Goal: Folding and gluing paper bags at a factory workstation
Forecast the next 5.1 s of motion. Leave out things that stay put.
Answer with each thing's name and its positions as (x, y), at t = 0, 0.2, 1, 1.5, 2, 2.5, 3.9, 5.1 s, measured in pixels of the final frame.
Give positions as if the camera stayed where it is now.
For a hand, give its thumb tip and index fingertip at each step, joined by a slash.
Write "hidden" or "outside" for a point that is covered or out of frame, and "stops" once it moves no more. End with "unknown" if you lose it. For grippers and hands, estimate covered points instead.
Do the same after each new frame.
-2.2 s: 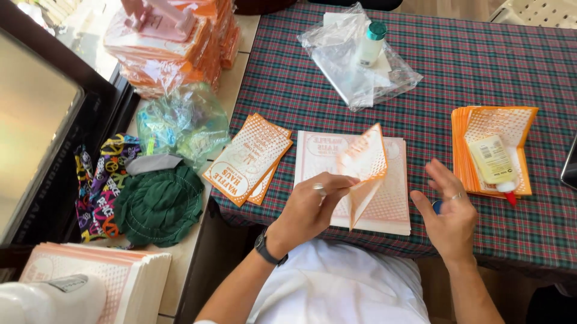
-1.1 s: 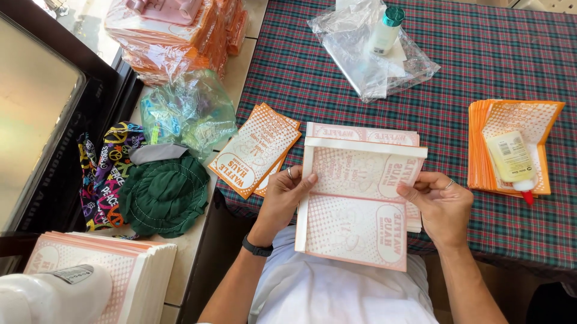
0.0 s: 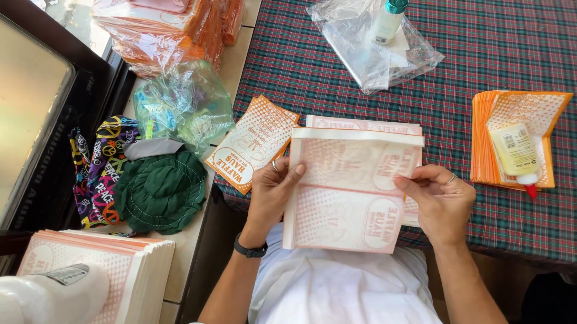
stack of orange-and-white folded paper bags: (350, 191) (348, 194) (337, 194) (300, 180) (252, 173) (313, 176) (356, 174) (356, 174)
left hand: (303, 167)/(304, 176) (295, 166)/(300, 168) (289, 168)/(287, 178) (219, 156)/(217, 166) (192, 158)/(197, 161) (239, 156)/(240, 158) (355, 175)/(353, 139) (275, 134)/(278, 129)
right hand: (397, 180)/(412, 173) (399, 182)/(411, 166) (388, 189)/(401, 168) (428, 174)/(438, 164) (425, 179)/(404, 176) (429, 174)/(446, 166) (361, 191)/(370, 153) (356, 203)/(370, 157)

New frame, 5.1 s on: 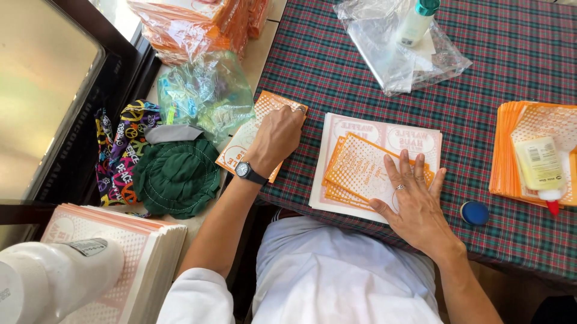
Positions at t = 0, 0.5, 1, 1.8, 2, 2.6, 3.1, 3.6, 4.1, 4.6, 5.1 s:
bunch of orange-and-white Waffle Haus bag sheets: (261, 137) (260, 138) (382, 155) (388, 192) (385, 196) (269, 157) (359, 195) (300, 170) (349, 194) (300, 171) (342, 192)
left hand: (293, 128)/(296, 124) (296, 130)/(298, 114) (319, 153)/(330, 136) (330, 187)/(334, 161) (330, 173)/(314, 156) (229, 147)/(231, 141) (313, 169)/(319, 165) (255, 153)/(256, 147) (301, 165)/(306, 164) (258, 154)/(253, 151) (293, 164)/(298, 162)
right hand: (370, 203)/(387, 159) (371, 201)/(383, 161) (398, 190)/(418, 158) (462, 187)/(443, 174) (428, 184)/(441, 178) (443, 184)/(440, 186) (409, 190)/(423, 180) (449, 182)/(464, 177) (408, 197)/(418, 171) (450, 179)/(466, 175) (417, 192)/(422, 168)

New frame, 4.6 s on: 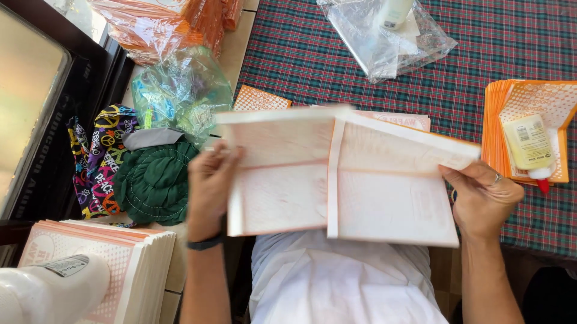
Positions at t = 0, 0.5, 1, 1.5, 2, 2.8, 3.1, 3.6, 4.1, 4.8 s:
bunch of orange-and-white Waffle Haus bag sheets: (284, 169) (328, 189) (301, 176) (297, 176) (340, 184) (261, 156) (262, 156) (310, 169) (334, 172) (262, 149)
left hand: (241, 153)/(236, 150) (278, 161)/(283, 159) (258, 154)/(253, 153) (247, 155)/(241, 158) (286, 158)/(291, 155) (206, 142)/(212, 143) (206, 142)/(211, 146) (261, 147)/(264, 141) (278, 151)/(282, 146) (204, 139)/(210, 139)
right hand: (440, 166)/(456, 160) (406, 182)/(410, 157) (440, 168)/(456, 166) (419, 170)/(417, 162) (421, 171)/(428, 162) (330, 159)/(337, 120) (323, 165)/(325, 126) (374, 151)/(362, 130) (411, 159)/(418, 149) (390, 150)/(380, 129)

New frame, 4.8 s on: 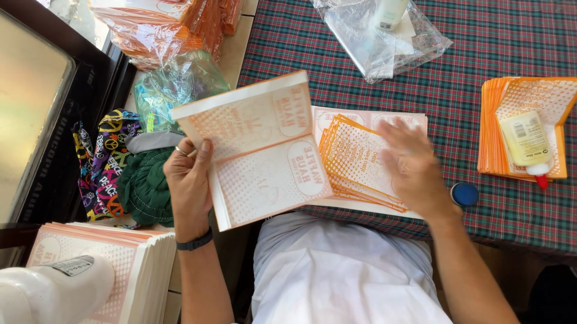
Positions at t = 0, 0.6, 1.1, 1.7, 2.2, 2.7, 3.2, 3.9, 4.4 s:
bunch of orange-and-white Waffle Haus bag sheets: (260, 151) (278, 157) (332, 174) (238, 149) (328, 157) (375, 164) (368, 160) stops
bunch of orange-and-white Waffle Haus bag sheets: (256, 131) (256, 131) (256, 131) (256, 131) (256, 131) (256, 131) (256, 131) (256, 131) (248, 144)
left hand: (203, 141)/(209, 142) (225, 143)/(229, 142) (282, 150)/(287, 146) (189, 145)/(193, 140) (277, 137)/(275, 129) (320, 131)/(347, 137) (356, 160)/(359, 129) (365, 185)/(345, 123) (293, 133)/(276, 101)
right hand: (384, 149)/(374, 129) (335, 175)/(340, 125) (383, 158)/(390, 145) (425, 168)/(416, 166) (432, 166)/(427, 136) (433, 154)/(426, 153) (371, 175)/(384, 141) (361, 186)/(382, 143) (359, 189)/(381, 142)

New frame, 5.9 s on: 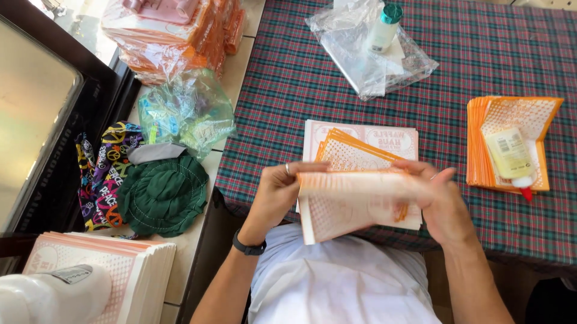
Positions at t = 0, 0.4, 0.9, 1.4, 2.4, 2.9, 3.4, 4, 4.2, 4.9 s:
bunch of orange-and-white Waffle Haus bag sheets: (356, 198) (360, 194) (256, 157) (348, 189) (342, 191) (285, 170) (327, 188) (290, 167) (248, 144) (265, 144)
left hand: (315, 174)/(327, 169) (316, 181)/(324, 169) (211, 155)/(216, 162) (300, 170)/(310, 166) (294, 172)/(305, 167) (245, 160)/(247, 165) (280, 168)/(288, 163) (250, 156)/(253, 161) (202, 147)/(209, 147) (358, 144)/(364, 123)
right hand: (453, 167)/(398, 165) (402, 185)/(416, 171) (430, 175)/(426, 172) (393, 187)/(408, 175) (388, 188)/(400, 174) (428, 168)/(440, 162) (405, 183)/(403, 165) (439, 171)/(452, 163) (426, 172)/(421, 174) (377, 159)/(381, 135)

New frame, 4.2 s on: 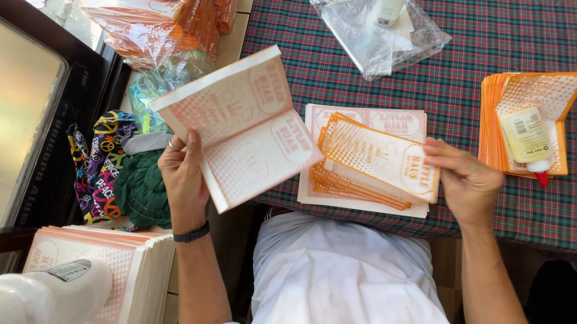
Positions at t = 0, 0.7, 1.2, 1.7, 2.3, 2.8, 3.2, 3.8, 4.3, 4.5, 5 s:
stack of orange-and-white folded paper bags: (370, 167) (370, 167) (370, 167) (370, 167) (363, 163) (356, 196) (379, 171) (404, 160) (409, 146) (414, 146) (410, 151)
bunch of orange-and-white Waffle Haus bag sheets: (243, 131) (262, 130) stops
left hand: (194, 136)/(202, 135) (360, 129)/(366, 105) (352, 161)/(349, 124) (350, 165)/(347, 126) (358, 198)/(371, 221) (355, 206)/(367, 212) (377, 185)/(367, 167) (388, 173)/(371, 124) (395, 165)/(395, 146) (397, 166)/(381, 127) (400, 163)/(399, 145)
right hand: (434, 157)/(428, 159) (381, 145)/(386, 118) (365, 166)/(377, 130) (360, 172)/(373, 134) (365, 144)/(380, 133) (362, 187)/(371, 162) (419, 188)/(424, 167) (387, 182)/(419, 142) (391, 200)/(403, 135) (423, 194)/(502, 107) (412, 165)/(438, 140)

